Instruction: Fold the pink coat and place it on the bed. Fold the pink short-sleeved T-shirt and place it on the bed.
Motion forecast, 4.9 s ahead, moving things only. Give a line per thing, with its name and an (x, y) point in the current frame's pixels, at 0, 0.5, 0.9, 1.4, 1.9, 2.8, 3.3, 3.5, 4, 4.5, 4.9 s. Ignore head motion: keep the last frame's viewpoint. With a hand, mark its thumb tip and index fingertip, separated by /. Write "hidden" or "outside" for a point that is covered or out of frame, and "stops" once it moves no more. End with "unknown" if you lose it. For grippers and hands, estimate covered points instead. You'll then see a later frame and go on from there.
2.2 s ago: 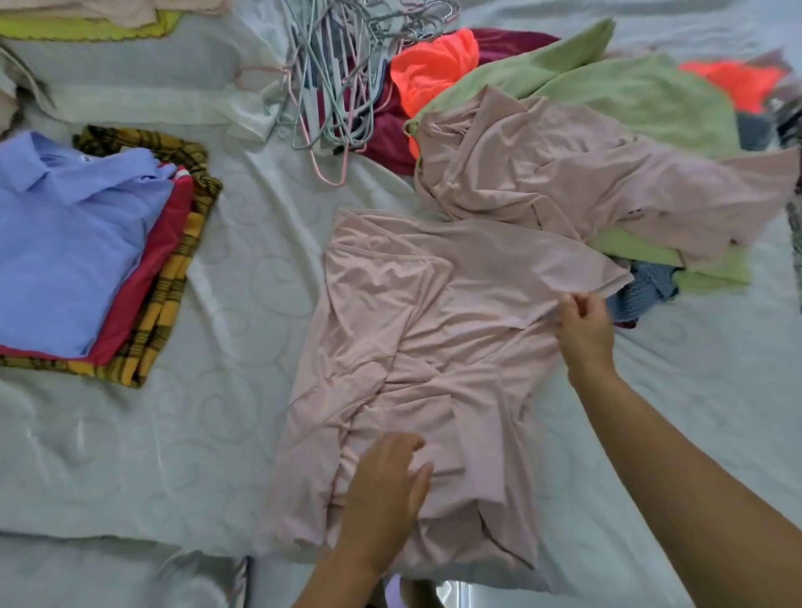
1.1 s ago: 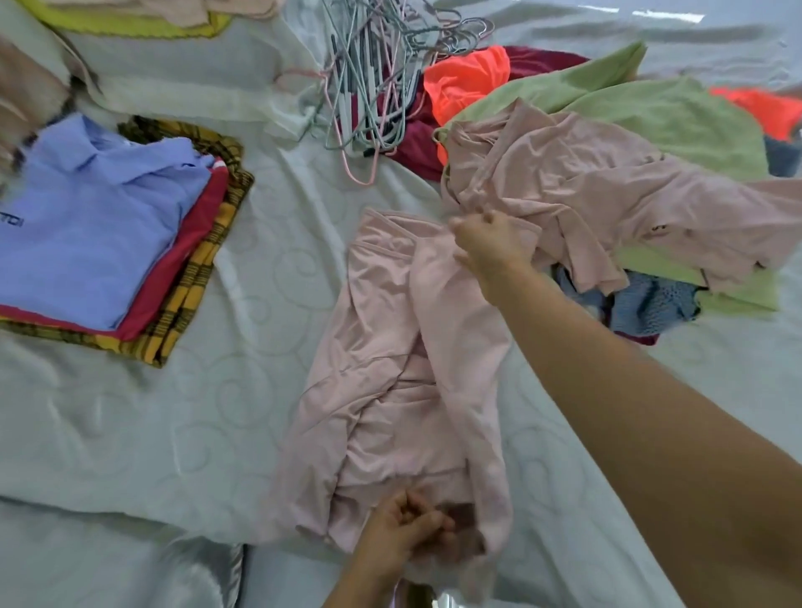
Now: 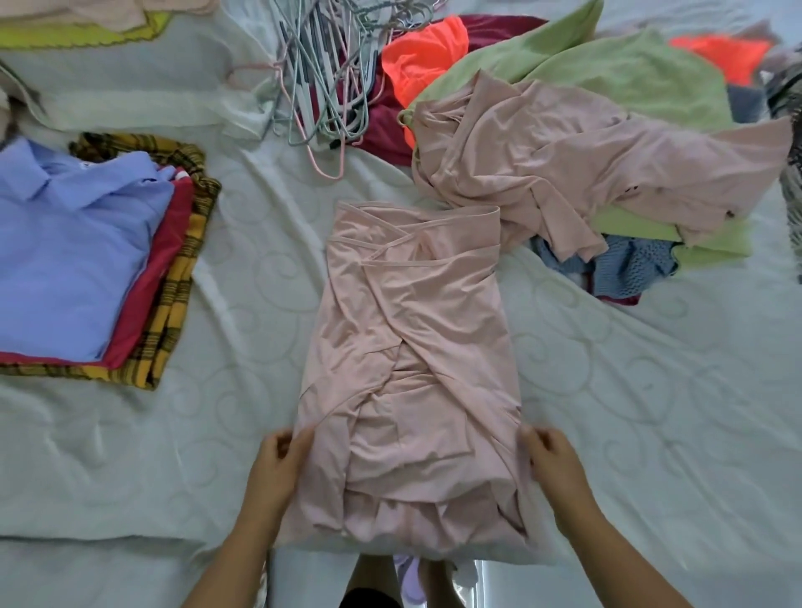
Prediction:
light pink zip-up coat: (411, 370) (409, 369) (417, 276) (412, 287) (386, 384) (63, 263) (43, 253) (53, 247) (36, 246) (67, 261) (67, 261)
pink printed short-sleeved T-shirt: (583, 157) (583, 157) (583, 157) (583, 157) (583, 157) (583, 157) (583, 157) (583, 157) (583, 157) (576, 165) (540, 179)
left hand: (318, 422)/(309, 444) (323, 447)/(334, 449) (293, 245)/(301, 262) (344, 272)/(340, 282) (305, 369)/(306, 349) outside outside (49, 259)/(50, 220) (47, 238)/(71, 227) (341, 304)/(347, 300) (416, 252)/(431, 267)
right hand: (518, 424)/(517, 439) (505, 420)/(496, 438) (542, 252)/(521, 272) (476, 277)/(485, 300) (447, 398)/(436, 399) (110, 273)/(140, 265) (23, 245)/(138, 252) (111, 256)/(173, 246) (223, 258)/(251, 257) (554, 162)/(589, 126) (518, 195)/(512, 199)

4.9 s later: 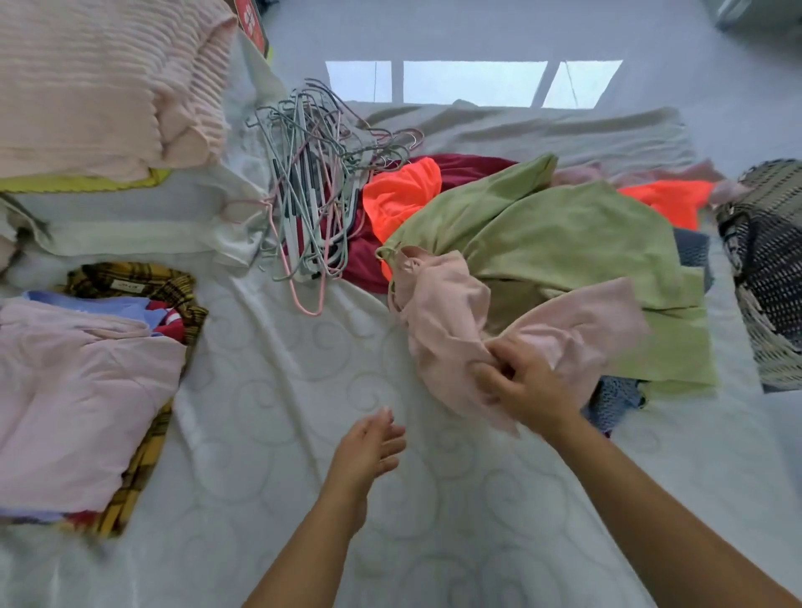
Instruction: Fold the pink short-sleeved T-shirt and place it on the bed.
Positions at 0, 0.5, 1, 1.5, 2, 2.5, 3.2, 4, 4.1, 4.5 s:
pink printed short-sleeved T-shirt: (501, 338) (434, 349) (431, 365) (361, 364) (424, 324) (423, 403) (586, 583) outside outside (454, 445)
left hand: (385, 409)/(399, 421) (507, 453)/(478, 396) unknown
right hand: (478, 366)/(473, 366) (539, 426)/(499, 387) unknown

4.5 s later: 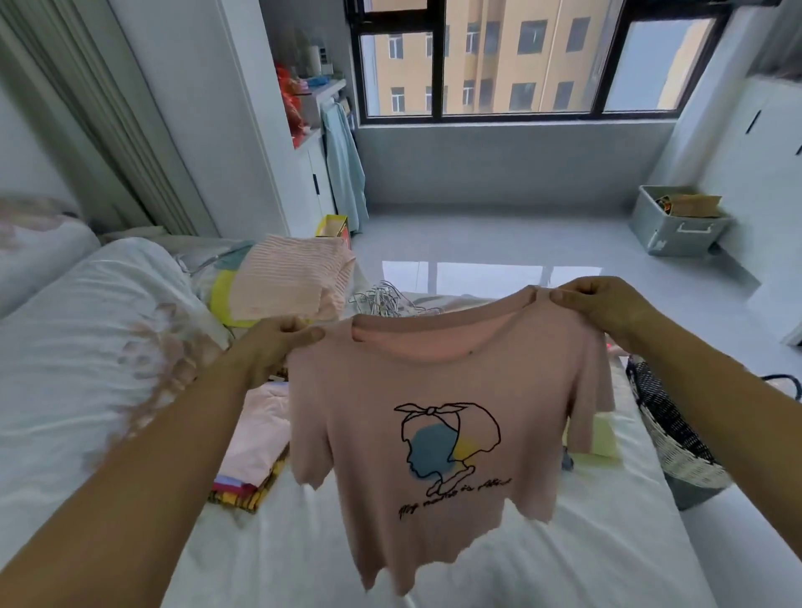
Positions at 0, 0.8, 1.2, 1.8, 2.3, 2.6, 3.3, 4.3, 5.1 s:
pink printed short-sleeved T-shirt: (445, 426) (424, 389) (429, 498) (430, 522) (434, 523) (435, 520) (436, 503) (449, 531) (439, 504)
left hand: (325, 333)/(304, 341) (332, 387)/(329, 392) (335, 586)/(334, 581) (332, 531)/(320, 553) (289, 545)/(279, 547) (268, 552)/(255, 542) (368, 402)/(368, 408) (314, 449)/(310, 449) (343, 547)/(336, 546)
right hand: (548, 291)/(545, 296) (503, 376)/(509, 389) (485, 576)/(507, 590) (523, 562)/(526, 581) (547, 580)/(553, 578) (566, 580)/(586, 581) (498, 406)/(500, 420) (509, 452)/(510, 442) (428, 543)/(412, 551)

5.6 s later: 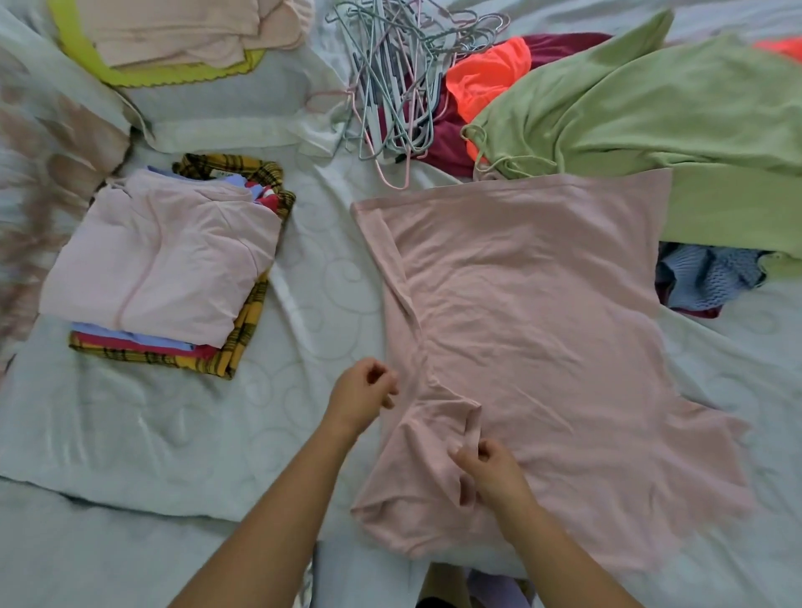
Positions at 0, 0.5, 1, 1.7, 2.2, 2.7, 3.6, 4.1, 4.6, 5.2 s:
pink printed short-sleeved T-shirt: (533, 364) (527, 365) (540, 364) (534, 364) (523, 368) (515, 364) (489, 361) (484, 362) (485, 369) (488, 258)
left hand: (391, 376)/(390, 384) (376, 232)/(374, 227) (426, 320)/(406, 299) (417, 518)/(390, 470) (552, 488)/(542, 480) (606, 422)/(576, 422) (475, 431)/(472, 404) (492, 480)/(465, 453) (420, 503)/(405, 520) (377, 202)/(402, 226)
right hand: (448, 446)/(457, 450) (448, 456)/(451, 457) (480, 462)/(479, 447) (552, 469)/(560, 454) (713, 472)/(706, 468) (640, 464)/(616, 448) (536, 222)/(556, 200) (544, 450)/(548, 437) (566, 512)/(565, 521) (604, 205)/(586, 223)

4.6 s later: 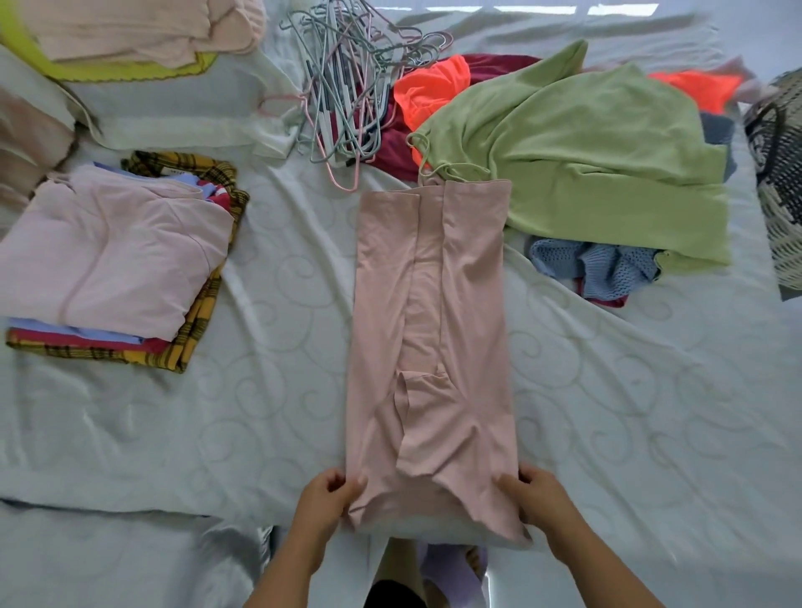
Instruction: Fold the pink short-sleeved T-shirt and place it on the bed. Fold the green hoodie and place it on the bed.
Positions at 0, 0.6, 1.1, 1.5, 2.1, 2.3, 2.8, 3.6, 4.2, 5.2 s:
pink printed short-sleeved T-shirt: (430, 357) (427, 255) (428, 262) (403, 373) (157, 102) outside (88, 245) (112, 257) stops
green hoodie: (583, 150) (583, 150) (583, 150) (583, 150) (583, 150) (583, 150) (583, 150) (583, 150) (583, 150) (649, 102)
left hand: (366, 481)/(352, 496) (324, 201)/(348, 225) (374, 319)/(362, 322) (323, 425)/(324, 415) (60, 59)/(42, 34) outside outside (85, 290)/(77, 264) (277, 325)/(259, 315) (477, 245)/(497, 254)
right hand: (495, 480)/(495, 487) (524, 208)/(510, 223) (491, 324)/(494, 328) (461, 431)/(459, 429) (245, 84)/(220, 69) (68, 94)/(69, 88) (127, 309)/(131, 301) (128, 339)/(153, 289) (495, 234)/(492, 213) outside

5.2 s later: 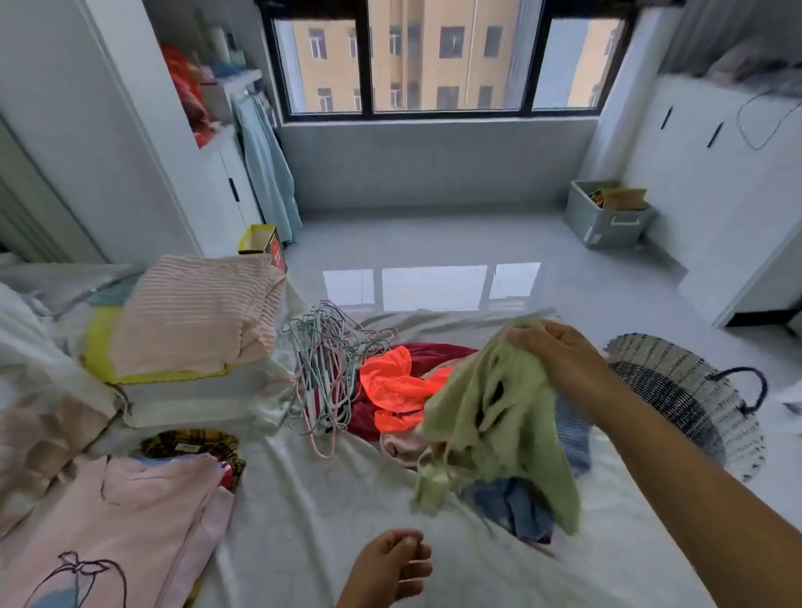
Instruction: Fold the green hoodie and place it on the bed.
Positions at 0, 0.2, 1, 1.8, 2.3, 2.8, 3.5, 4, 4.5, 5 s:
green hoodie: (501, 420) (492, 413) (424, 430) (463, 437) (504, 429) (479, 456) (440, 486) (424, 495) (423, 497) (430, 503)
left hand: (411, 539)/(423, 546) outside/(406, 568) unknown
right hand: (506, 332)/(497, 346) (523, 251)/(512, 265) outside (605, 499)/(596, 516) unknown

